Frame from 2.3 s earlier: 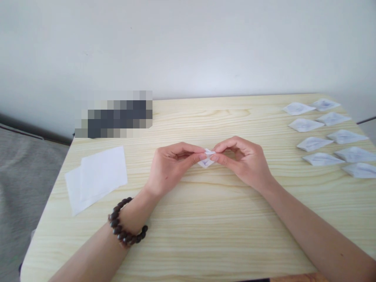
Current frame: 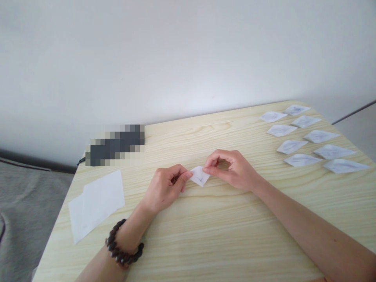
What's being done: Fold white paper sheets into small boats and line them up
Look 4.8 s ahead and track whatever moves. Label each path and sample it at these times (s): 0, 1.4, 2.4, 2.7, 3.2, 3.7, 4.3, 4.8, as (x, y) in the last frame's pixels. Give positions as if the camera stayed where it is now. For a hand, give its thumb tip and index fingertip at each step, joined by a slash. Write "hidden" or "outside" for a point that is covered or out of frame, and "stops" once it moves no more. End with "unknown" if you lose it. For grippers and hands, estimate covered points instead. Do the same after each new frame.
left hand: (194, 172)/(187, 187) (197, 177)/(199, 163) (200, 180)/(200, 164) (199, 178)/(200, 168) (199, 183)/(198, 169) (197, 178)/(199, 172) (194, 175)/(199, 173) (193, 170)/(196, 170)
right hand: (204, 170)/(207, 170) (208, 168)/(203, 169) (206, 171)/(205, 170) (209, 166)/(206, 168) (207, 177)/(203, 171) (208, 171)/(204, 174) (207, 170)/(202, 172) (203, 166)/(206, 166)

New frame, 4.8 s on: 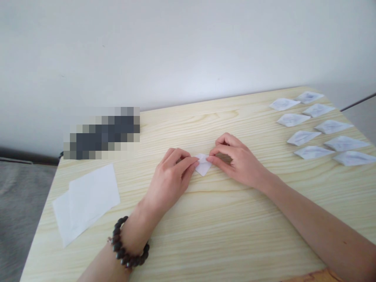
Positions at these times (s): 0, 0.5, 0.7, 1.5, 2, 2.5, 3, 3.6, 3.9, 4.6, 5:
left hand: (197, 163)/(199, 163) (196, 161)/(192, 166) (196, 161)/(191, 165) (195, 162)/(200, 156) (197, 162)/(200, 157) (197, 163)/(200, 158) (200, 174)/(201, 159) (194, 165)/(198, 157) (194, 166)/(198, 162) stops
right hand: (207, 159)/(210, 159) (207, 155)/(213, 159) (206, 156)/(213, 159) (208, 158)/(215, 155) (208, 159)/(213, 156) (205, 159)/(212, 154) (211, 162)/(210, 161) (210, 161)/(203, 159) (211, 162)/(209, 163) (209, 164)/(205, 161) (204, 166)/(209, 161)

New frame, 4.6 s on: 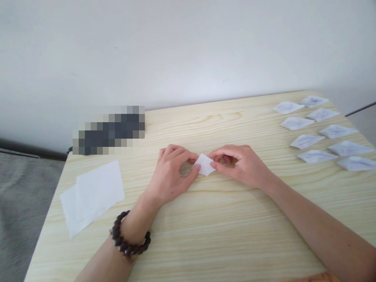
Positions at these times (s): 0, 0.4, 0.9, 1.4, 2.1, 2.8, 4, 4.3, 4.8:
left hand: (198, 166)/(200, 164) (198, 164)/(200, 164) (198, 167)/(205, 166) (198, 169)/(203, 168) (207, 169)/(199, 171) (204, 167)/(204, 164) (204, 167)/(203, 166) (205, 167)/(205, 165) (203, 162)/(205, 161)
right hand: (212, 164)/(208, 161) (207, 166)/(211, 161) (219, 162)/(208, 167) (212, 169)/(207, 167) (211, 167)/(213, 165) (213, 169)/(212, 167) (210, 169)/(212, 168) (211, 166)/(213, 167) (210, 165)/(212, 163)

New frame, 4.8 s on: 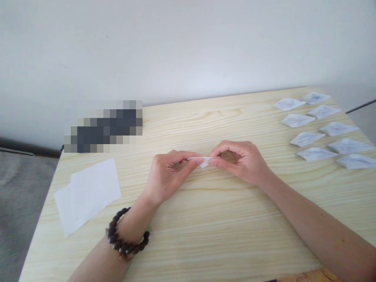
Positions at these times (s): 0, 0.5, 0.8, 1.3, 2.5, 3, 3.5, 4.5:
left hand: (201, 160)/(203, 159) (202, 166)/(203, 168) (199, 151)/(198, 151) (202, 154)/(202, 151) (195, 161)/(191, 174) (197, 158)/(188, 170) (197, 160)/(189, 171) (202, 161)/(197, 154)
right hand: (209, 163)/(211, 161) (212, 166)/(213, 168) (214, 160)/(210, 164) (208, 169)/(206, 160) (207, 161)/(211, 168) (208, 160)/(214, 168) (209, 159)/(207, 155) (210, 162)/(206, 160)

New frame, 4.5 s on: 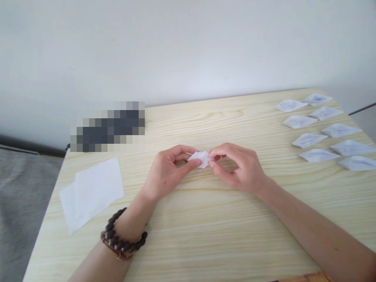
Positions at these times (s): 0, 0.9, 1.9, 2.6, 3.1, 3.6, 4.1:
white folded paper boat: (201, 159) (204, 160) (206, 156) (206, 165) (206, 155) (204, 147) (205, 151)
left hand: (204, 161)/(199, 155) (205, 163)/(204, 161) (205, 159)/(204, 161) (206, 162)/(207, 163) (197, 151)/(197, 152) (189, 146)/(188, 144) (195, 153)/(191, 154)
right hand: (212, 162)/(208, 160) (213, 159)/(212, 160) (209, 162)/(207, 160) (208, 164)/(209, 165) (216, 150)/(214, 151) (221, 146)/(219, 145) (218, 150)/(216, 150)

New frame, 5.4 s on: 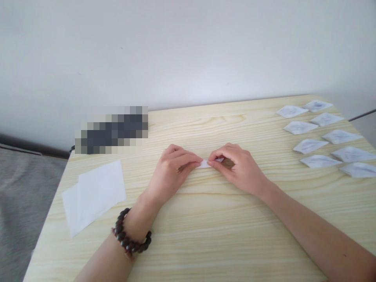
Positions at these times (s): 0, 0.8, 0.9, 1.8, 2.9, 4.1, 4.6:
left hand: (200, 162)/(204, 163) (199, 167)/(201, 161) (199, 166)/(201, 160) (201, 166)/(192, 170) (201, 169)/(203, 166) (203, 167)/(200, 177) (205, 170)/(205, 177)
right hand: (209, 162)/(210, 165) (209, 161)/(205, 162) (211, 158)/(207, 160) (214, 163)/(207, 165) (212, 167)/(208, 169) (217, 162)/(202, 161) (211, 170)/(204, 168)

